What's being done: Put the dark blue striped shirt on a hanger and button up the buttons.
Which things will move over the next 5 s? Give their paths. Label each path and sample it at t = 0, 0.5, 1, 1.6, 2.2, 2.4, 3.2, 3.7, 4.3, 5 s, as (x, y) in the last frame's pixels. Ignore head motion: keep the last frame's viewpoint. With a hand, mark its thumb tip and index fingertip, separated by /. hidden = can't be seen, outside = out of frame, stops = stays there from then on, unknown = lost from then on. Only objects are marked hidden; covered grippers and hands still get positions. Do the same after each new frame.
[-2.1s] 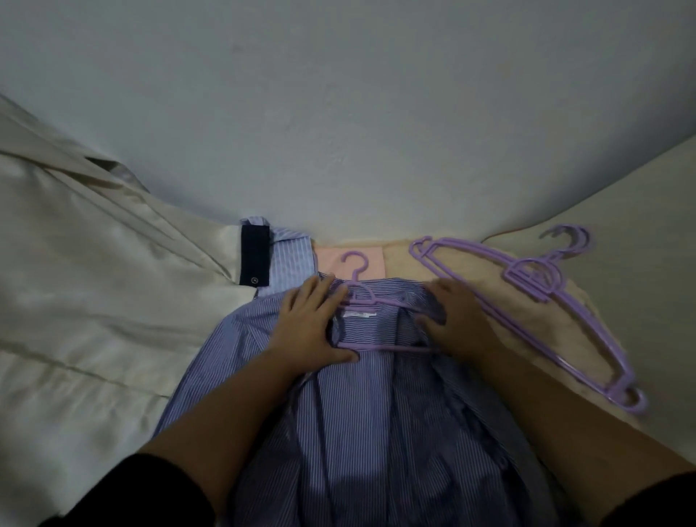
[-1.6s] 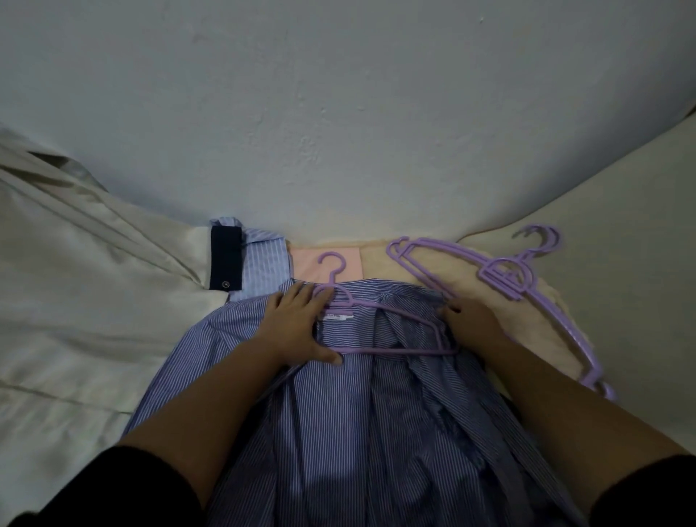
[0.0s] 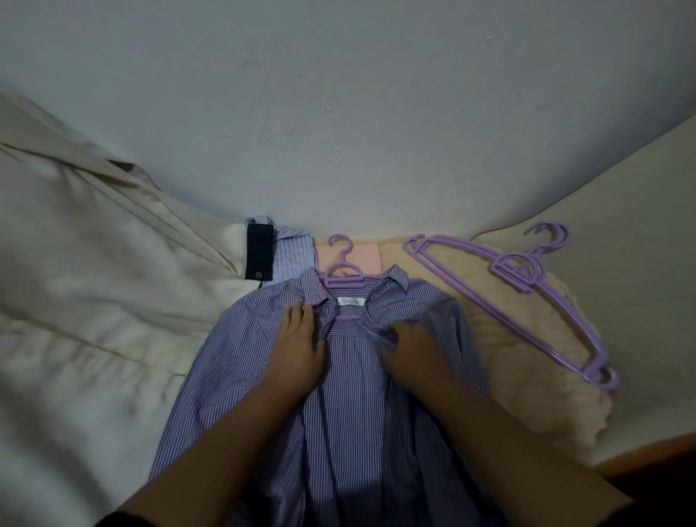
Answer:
dark blue striped shirt: (343, 397) (342, 408) (345, 388) (341, 387) (342, 392) (343, 393) (343, 415) (344, 417) (347, 429) (349, 432)
left hand: (322, 338)/(304, 297) (315, 351)/(318, 324) (330, 324)/(339, 301) (327, 320)/(335, 298) (320, 329)/(331, 303) (324, 329)/(334, 317) (336, 353)/(337, 358) (339, 357)/(341, 369) (352, 383)/(351, 379) (349, 383)/(348, 363)
right hand: (379, 342)/(386, 333) (357, 381)/(351, 389) (352, 318)/(362, 302) (345, 340)/(348, 308) (359, 344)/(357, 303) (363, 345)/(358, 318) (355, 368)/(356, 380) (353, 367)/(349, 374) (361, 377)/(359, 385) (359, 373)/(358, 379)

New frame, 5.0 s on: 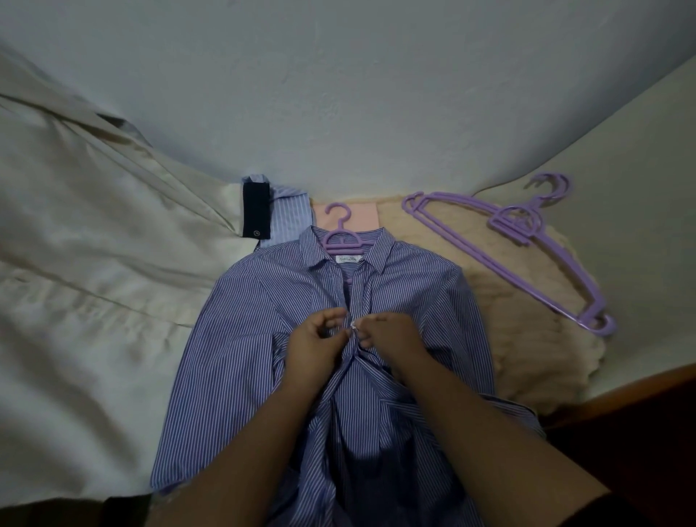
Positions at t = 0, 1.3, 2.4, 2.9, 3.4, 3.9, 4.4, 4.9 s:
dark blue striped shirt: (348, 375) (344, 374) (346, 330) (350, 356) (351, 386) (349, 368) (350, 371) (351, 373)
left hand: (348, 331)/(347, 312) (335, 326)/(353, 313) (353, 262)/(349, 250) (348, 313)/(346, 296) (348, 345)/(336, 322) (339, 319)/(346, 317) (348, 317)/(353, 301) (351, 321)/(355, 300)
right hand: (357, 321)/(356, 325) (349, 325)/(352, 326) (360, 259)/(351, 256) (384, 315)/(384, 317) (363, 359)/(360, 353) (369, 308)/(368, 314) (361, 311)/(366, 317) (365, 311)/(366, 320)

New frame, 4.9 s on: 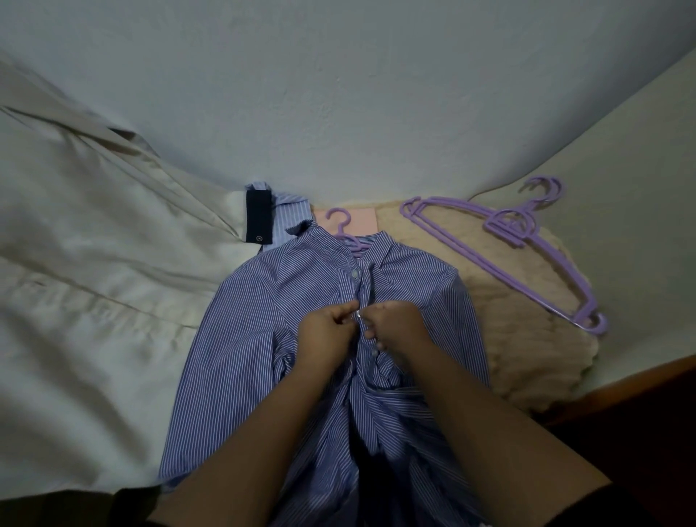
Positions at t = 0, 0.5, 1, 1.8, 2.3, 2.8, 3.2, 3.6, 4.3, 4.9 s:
dark blue striped shirt: (350, 372) (352, 369) (352, 368) (351, 378) (352, 390) (354, 392) (356, 390) (357, 390) (358, 386) (355, 380)
left hand: (350, 321)/(353, 302) (359, 316)/(356, 294) (361, 323)/(357, 303) (357, 343)/(351, 332) (352, 349)/(346, 336) (359, 346)/(350, 331) (366, 345)/(354, 329) (357, 339)/(358, 330) (369, 341)/(357, 318) (361, 325)/(353, 310)
right hand: (363, 312)/(363, 320) (362, 307)/(359, 314) (361, 307)/(357, 315) (386, 333)/(372, 335) (368, 342)/(371, 352) (369, 339)/(368, 346) (372, 340)/(368, 345) (372, 336)/(368, 338) (373, 332)/(367, 333) (373, 329)/(374, 324)

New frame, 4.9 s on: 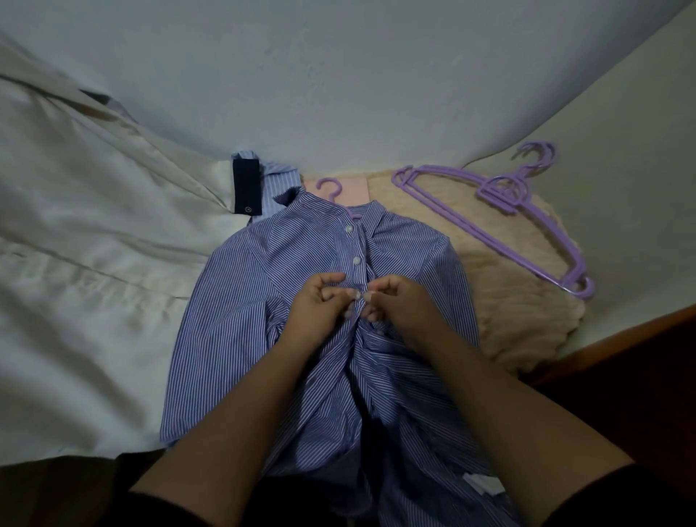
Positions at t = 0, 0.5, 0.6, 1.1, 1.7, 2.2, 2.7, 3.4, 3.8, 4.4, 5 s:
dark blue striped shirt: (348, 346) (348, 344) (347, 338) (341, 305) (351, 336) (352, 348) (353, 352) (351, 350) (352, 349) (351, 350) (348, 336)
left hand: (353, 293)/(345, 278) (364, 323)/(351, 274) (365, 313)/(351, 265) (355, 281)/(344, 239) (359, 316)/(351, 281) (355, 330)/(353, 308) (364, 334)/(363, 311) (364, 324)/(361, 305) (364, 328)/(362, 307) (370, 327)/(368, 306) (359, 299)/(365, 273)
right hand: (365, 296)/(367, 291) (366, 300)/(354, 277) (363, 291)/(356, 270) (356, 248)/(351, 231) (379, 300)/(379, 287) (371, 315)/(368, 317) (366, 319)/(357, 322) (365, 308)/(368, 295) (367, 312)/(366, 299) (364, 309)/(375, 307) (363, 289)/(354, 274)

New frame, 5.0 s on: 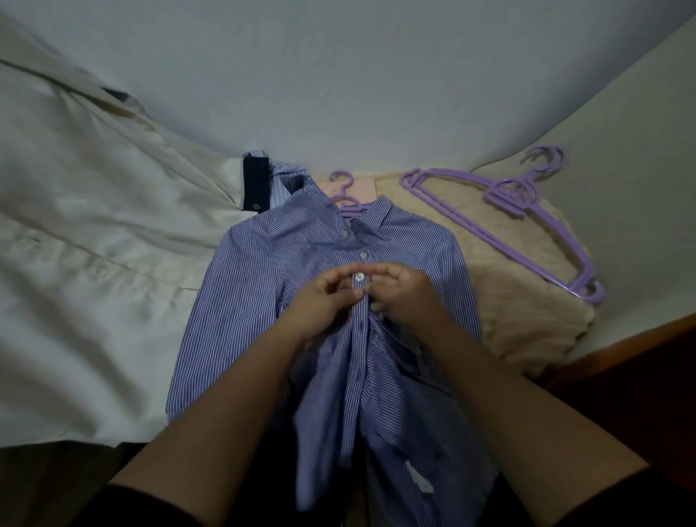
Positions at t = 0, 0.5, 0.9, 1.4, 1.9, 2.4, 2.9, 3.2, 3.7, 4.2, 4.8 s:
dark blue striped shirt: (351, 331) (354, 321) (356, 338) (362, 355) (364, 357) (362, 357) stops
left hand: (363, 294)/(371, 269) (359, 292)/(353, 264) (361, 322)/(362, 311) (368, 323)/(375, 321) (379, 334)/(383, 309) (382, 331)/(384, 308) (373, 331)/(378, 311) (376, 335)/(379, 316) (379, 329)/(382, 311) (378, 328)/(380, 315) (383, 323)/(376, 298)
right hand: (368, 284)/(360, 270) (381, 291)/(375, 260) (373, 326)/(375, 303) (384, 329)/(385, 320) (382, 332)/(384, 327) (383, 323)/(375, 319) (382, 323)/(371, 324) (379, 320)/(362, 319) (383, 319)/(375, 319) (383, 318)/(370, 316) (381, 303)/(383, 296)

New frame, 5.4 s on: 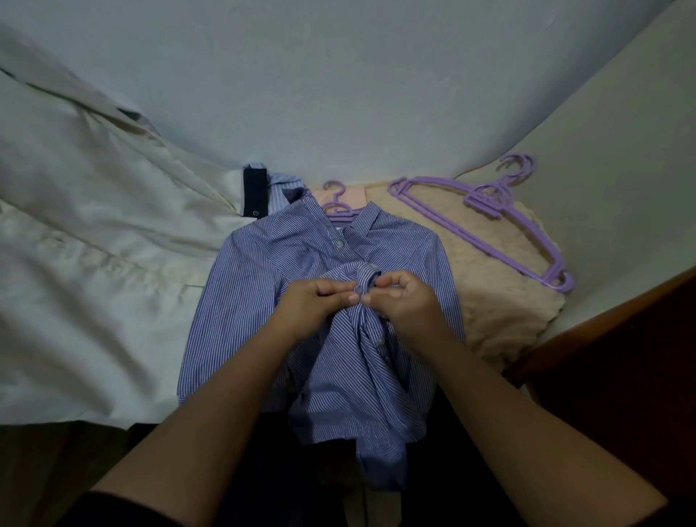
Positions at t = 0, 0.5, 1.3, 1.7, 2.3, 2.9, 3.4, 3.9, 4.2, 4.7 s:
left hand: (356, 297)/(357, 283) (354, 285)/(357, 276) (355, 292)/(357, 267) (358, 286)/(359, 266) (361, 290)/(363, 263) (358, 292)/(363, 274) (364, 291)/(365, 274) (358, 287)/(357, 270) (362, 292)/(361, 273) (366, 300)/(367, 280)
right hand: (361, 296)/(374, 284) (361, 288)/(355, 264) (365, 280)/(359, 272) (361, 277)/(358, 274) (369, 280)/(362, 259) (367, 290)/(367, 269) (372, 283)/(384, 274) (365, 281)/(379, 266) (362, 279)/(383, 263) (366, 292)/(379, 287)

